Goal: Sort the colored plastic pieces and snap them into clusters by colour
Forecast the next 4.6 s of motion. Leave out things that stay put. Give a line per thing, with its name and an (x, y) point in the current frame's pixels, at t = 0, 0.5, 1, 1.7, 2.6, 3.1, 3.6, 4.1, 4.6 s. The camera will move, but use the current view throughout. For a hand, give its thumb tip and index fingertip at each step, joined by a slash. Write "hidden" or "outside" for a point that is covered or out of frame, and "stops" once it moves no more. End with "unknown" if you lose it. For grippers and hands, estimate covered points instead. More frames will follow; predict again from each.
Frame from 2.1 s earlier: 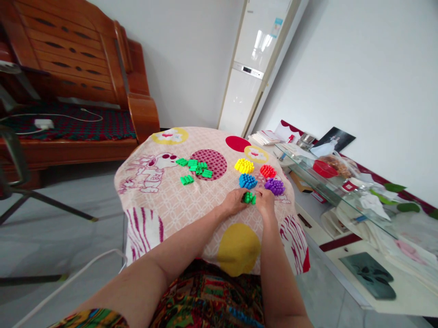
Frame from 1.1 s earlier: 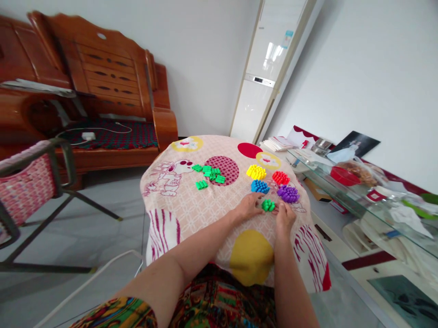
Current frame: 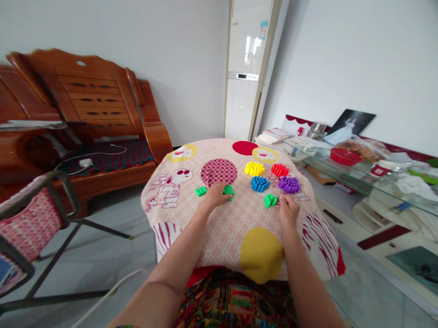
green plastic piece: hidden (232, 190) (231, 189) (231, 189) (232, 189) (246, 188) (262, 199) hidden hidden
green plastic piece: (229, 190) (238, 204) (239, 205) (261, 197) hidden hidden hidden hidden hidden
left hand: (230, 196)/(230, 187) (231, 192)/(236, 185) (234, 209)/(243, 204) (262, 203)/(262, 195) (231, 194)/(232, 188) (247, 192)/(245, 188) (261, 206)/(261, 195) (243, 195)/(239, 192) (240, 195)/(247, 189)

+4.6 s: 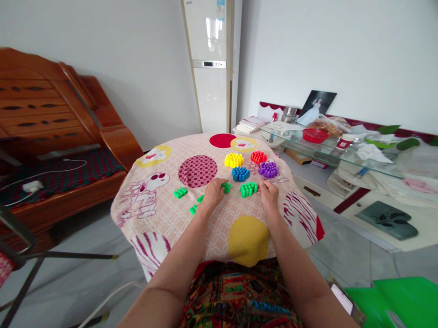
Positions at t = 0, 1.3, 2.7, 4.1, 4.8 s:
green plastic piece: (201, 199) (201, 199) (201, 199) (220, 192) (242, 185)
green plastic piece: (226, 188) (239, 192) hidden hidden hidden
left hand: (221, 189)/(228, 182) (233, 195)/(239, 180) (247, 194)/(249, 193) (218, 188)/(221, 187) (244, 180)/(244, 181)

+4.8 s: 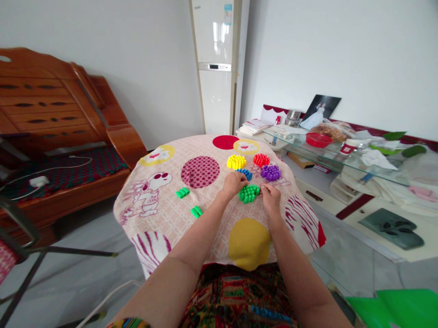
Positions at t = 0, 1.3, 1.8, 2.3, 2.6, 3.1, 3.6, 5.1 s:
green plastic piece: (183, 192) (201, 189) (231, 194) (259, 198) (259, 199) hidden hidden hidden
green plastic piece: (196, 211) (196, 211) (196, 211) (196, 211) (196, 211) (198, 210) (210, 208) (250, 201)
left hand: (246, 182)/(246, 184) (200, 183)/(200, 184) (257, 190)/(257, 190) (241, 184)/(242, 185) (201, 191)/(201, 192) (199, 213)/(201, 208) (206, 210)/(211, 204) (252, 207)/(249, 208)
right hand: (263, 187)/(258, 187) (262, 188)/(258, 186) (263, 188)/(258, 187) (263, 187)/(259, 186) (267, 189)/(263, 190) (259, 202)/(259, 198) (260, 202)/(258, 196) (257, 206)/(257, 202)

